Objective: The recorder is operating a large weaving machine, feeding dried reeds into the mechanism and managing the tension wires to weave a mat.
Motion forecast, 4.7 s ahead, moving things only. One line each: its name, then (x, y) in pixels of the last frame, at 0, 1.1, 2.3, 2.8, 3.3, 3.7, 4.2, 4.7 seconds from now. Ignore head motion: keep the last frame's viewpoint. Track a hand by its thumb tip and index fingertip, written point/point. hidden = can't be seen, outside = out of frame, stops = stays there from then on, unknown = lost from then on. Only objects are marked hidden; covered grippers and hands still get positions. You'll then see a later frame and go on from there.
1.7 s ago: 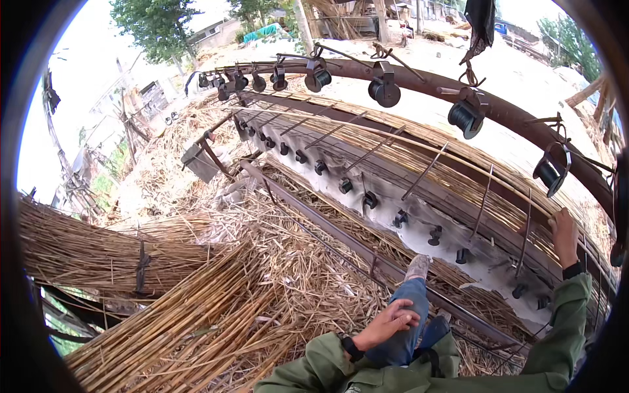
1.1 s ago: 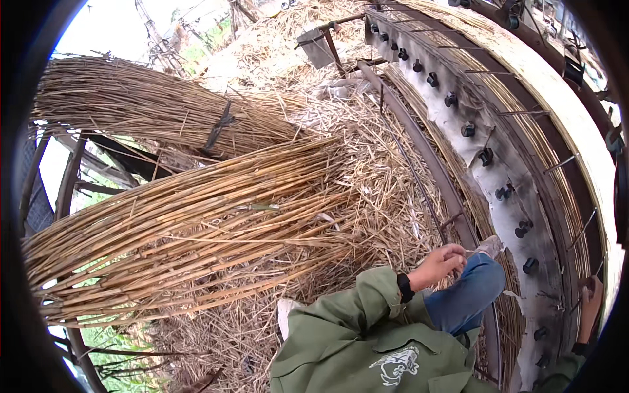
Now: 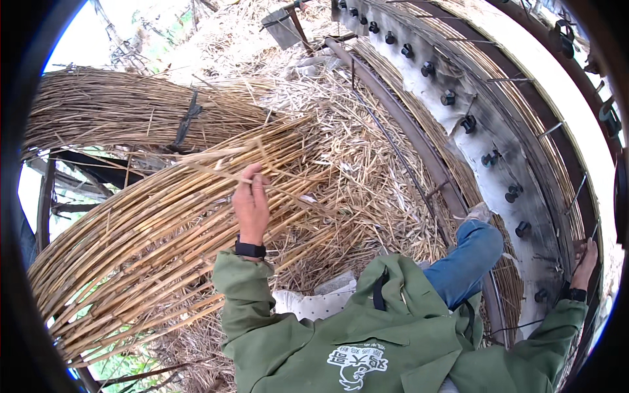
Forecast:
thin bent reed stalks: (248, 182) (504, 272) (509, 304) (496, 281) (508, 285) (496, 310) (494, 312) (500, 320)
left hand: (258, 177)/(259, 168) (442, 240)/(453, 228) (483, 230)/(481, 224) (403, 224)/(415, 202) (426, 208)/(425, 213) (471, 310)/(472, 308) (424, 265)/(435, 260) (422, 252)/(424, 251)

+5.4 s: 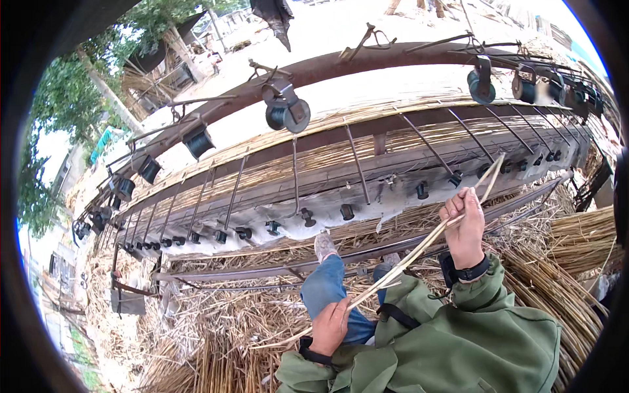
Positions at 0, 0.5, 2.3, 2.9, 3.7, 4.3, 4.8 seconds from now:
thin bent reed stalks: (398, 269) (369, 255) (238, 167) (218, 182) (229, 181) (229, 176) (226, 173)
left hand: (351, 310)/(347, 297) (283, 309)/(284, 297) (256, 172)/(252, 167) (225, 176)/(229, 174) (220, 173)/(225, 175) (224, 173)/(223, 179) (226, 168)/(232, 169)
right hand: (472, 188)/(463, 195) (460, 177)/(450, 197) (397, 211)/(395, 205) (342, 208)/(341, 202) stops

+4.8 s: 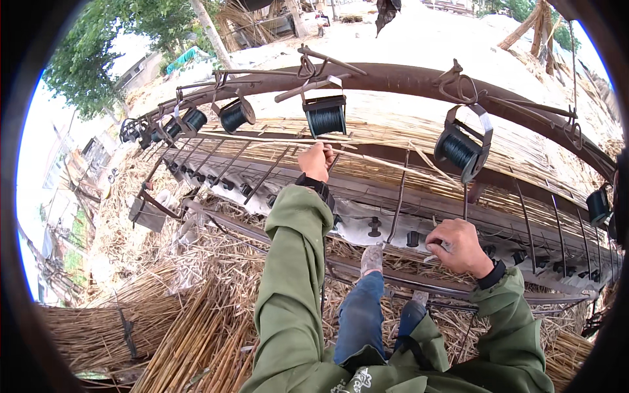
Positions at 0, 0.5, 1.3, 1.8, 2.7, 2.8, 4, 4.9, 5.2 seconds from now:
thin bent reed stalks: (316, 146) (307, 146) (332, 143) (334, 150) hidden hidden (304, 147) stops
long thick reed stalk: hidden hidden hidden hidden hidden hidden hidden (140, 332) (418, 343)
long thick reed stalk: hidden hidden hidden hidden hidden hidden hidden (208, 333) (352, 361)
left hand: (318, 141)/(325, 145) (301, 143)/(306, 144) (340, 152)/(339, 134) (370, 161)/(372, 143) outside outside (114, 367)/(118, 363) (274, 253)/(272, 254) (401, 251)/(386, 250)
right hand: (431, 248)/(434, 244) (429, 248)/(431, 244) (426, 248)/(428, 244) (426, 247)/(428, 243) (464, 200)/(469, 204) (465, 197)/(470, 200) (422, 242)/(429, 238) unknown

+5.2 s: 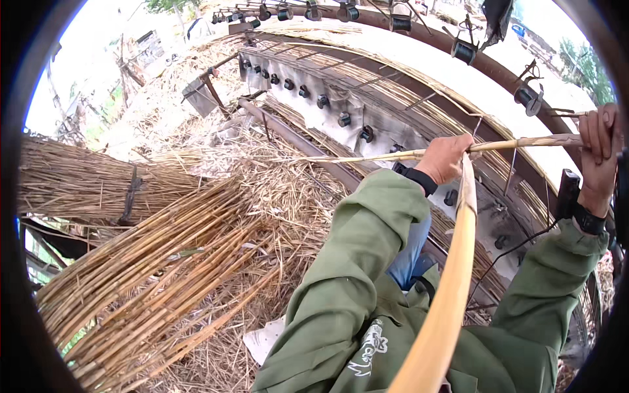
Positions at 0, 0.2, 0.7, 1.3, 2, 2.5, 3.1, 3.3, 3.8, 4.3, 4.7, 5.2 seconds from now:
long thick reed stalk: (462, 246) (471, 277) (363, 263) (424, 231) (465, 272) (439, 194) (422, 108) (426, 131) (451, 135) (532, 185) (534, 184) (541, 177)
long thick reed stalk: (482, 146) (490, 191) (493, 222) (443, 235) (433, 246) stops
left hand: (477, 151)/(468, 147) (485, 196)/(475, 188) (402, 219)/(400, 210) (418, 218)/(414, 220) (452, 261)/(460, 251) (378, 197)/(390, 185) (402, 107)/(409, 93) (432, 151)/(442, 140) (464, 147)/(471, 141) (446, 124)/(459, 117) (463, 115)/(463, 112) (461, 123)/(469, 102)

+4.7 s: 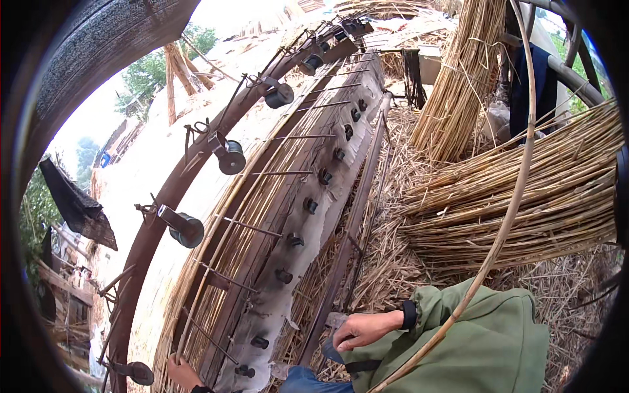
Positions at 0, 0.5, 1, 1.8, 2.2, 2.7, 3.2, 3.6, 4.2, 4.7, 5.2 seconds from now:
long thick reed stalk: (211, 263) (200, 263) (168, 343) hidden hidden hidden hidden hidden hidden hidden hidden
long thick reed stalk: (482, 275) (482, 275) (324, 308) (321, 370) (325, 359) (317, 376) outside outside (236, 382) (266, 228) (223, 206)
left hand: (177, 357)/(174, 356) (186, 367)/(163, 359) outside outside/(309, 391) (308, 389)/(307, 385) outside outside outside outside outside outside
right hand: (340, 350)/(339, 348) (355, 383)/(338, 384) (293, 356)/(305, 362) (361, 233)/(355, 241) (368, 256)/(361, 258) (344, 275)/(346, 289) (345, 263)/(333, 273) (313, 295)/(304, 304) (356, 228)/(344, 232) (275, 202)/(273, 214) (224, 197)/(224, 204)

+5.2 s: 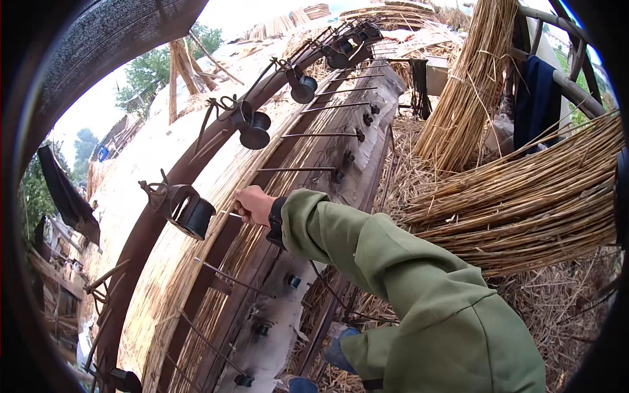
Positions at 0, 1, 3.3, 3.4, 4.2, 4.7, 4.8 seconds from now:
long thick reed stalk: (234, 201) (214, 246) (263, 238) (266, 238) (306, 251) (224, 219) (221, 223)
right hand: (236, 192)/(235, 200) (227, 237)/(232, 237) (254, 238)/(255, 243) (257, 238)/(258, 244) (298, 256)/(294, 259) (217, 211)/(218, 217) (217, 212)/(218, 219)

